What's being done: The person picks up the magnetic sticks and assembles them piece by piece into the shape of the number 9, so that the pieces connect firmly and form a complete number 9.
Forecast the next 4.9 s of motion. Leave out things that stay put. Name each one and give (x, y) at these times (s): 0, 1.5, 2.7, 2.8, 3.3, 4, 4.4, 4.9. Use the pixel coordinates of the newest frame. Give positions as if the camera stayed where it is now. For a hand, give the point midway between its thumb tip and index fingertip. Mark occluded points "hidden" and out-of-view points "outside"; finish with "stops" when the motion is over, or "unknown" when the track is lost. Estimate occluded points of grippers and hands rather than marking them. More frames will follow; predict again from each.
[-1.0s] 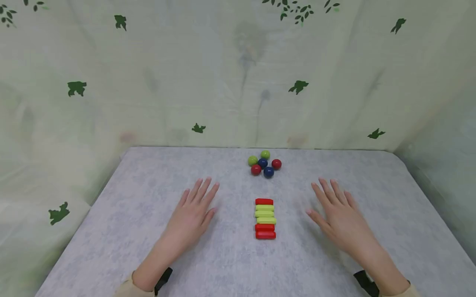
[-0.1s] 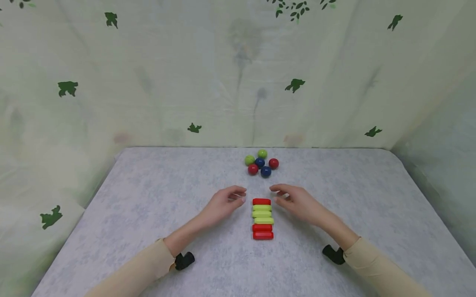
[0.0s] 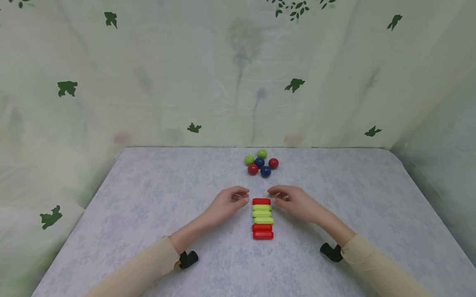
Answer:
red magnetic stick: (262, 201) (260, 190) (257, 182) stops
blue magnetic ball: (266, 172) (266, 172) (266, 172) (266, 172) (267, 173) (273, 180) stops
left hand: (242, 196) (249, 188) (247, 181) (247, 181) (247, 182) (247, 180) (247, 180) (244, 176)
right hand: (263, 197) (255, 188) (260, 171) (257, 171) (257, 172) (264, 180) stops

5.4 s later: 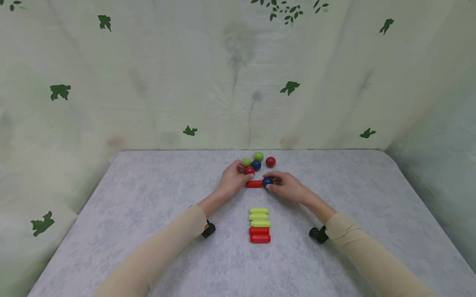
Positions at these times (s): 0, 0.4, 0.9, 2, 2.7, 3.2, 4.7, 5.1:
red magnetic ball: (249, 171) (249, 171) (242, 173) (240, 181) stops
left hand: (243, 171) (244, 171) (239, 172) (234, 180) (234, 181) (235, 180) (254, 210) (253, 210)

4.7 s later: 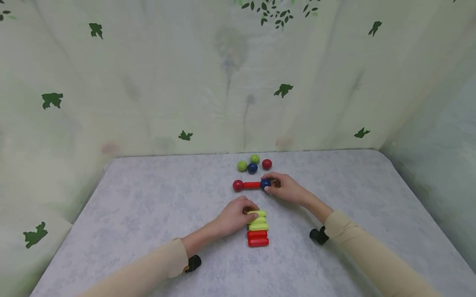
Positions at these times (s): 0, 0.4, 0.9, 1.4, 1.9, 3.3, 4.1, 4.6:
yellow-green magnetic stick: (257, 214) (256, 214) (256, 211) (245, 204) (238, 198) stops
left hand: (251, 212) (250, 213) (249, 209) (238, 202) (230, 196) (225, 182) (234, 164) (235, 165)

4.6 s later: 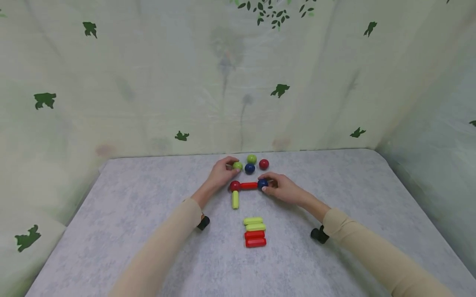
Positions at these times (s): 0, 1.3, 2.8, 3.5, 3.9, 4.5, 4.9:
green magnetic ball: (238, 167) (223, 194) (234, 210) stops
left hand: (232, 165) (217, 194) (227, 210) (227, 209) (226, 210) (227, 210) (230, 209)
right hand: (253, 185) (253, 185) (254, 182) (239, 188) (227, 196) stops

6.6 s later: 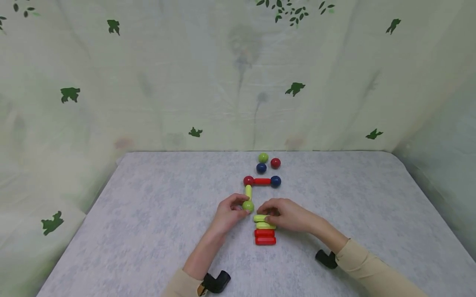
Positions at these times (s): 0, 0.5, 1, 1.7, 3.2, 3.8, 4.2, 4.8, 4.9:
yellow-green magnetic stick: (263, 219) (266, 212) (263, 207) stops
yellow-green magnetic stick: (266, 225) (266, 225) (266, 225) (266, 225) (276, 196) stops
right hand: (255, 216) (257, 210) (255, 206) (257, 216) (268, 194) (269, 193) (274, 186) (274, 163) (273, 162)

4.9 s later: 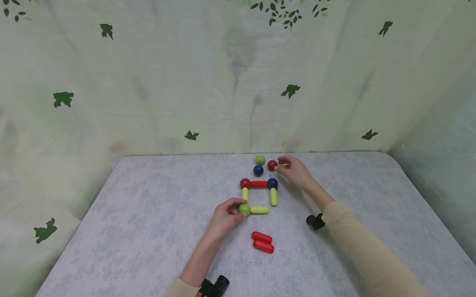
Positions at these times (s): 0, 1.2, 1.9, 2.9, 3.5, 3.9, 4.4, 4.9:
red magnetic ball: (272, 165) (280, 172) (278, 203) (275, 210) stops
right hand: (269, 164) (271, 171) (270, 205) (269, 199) (266, 196) (268, 195) (261, 216) (250, 239)

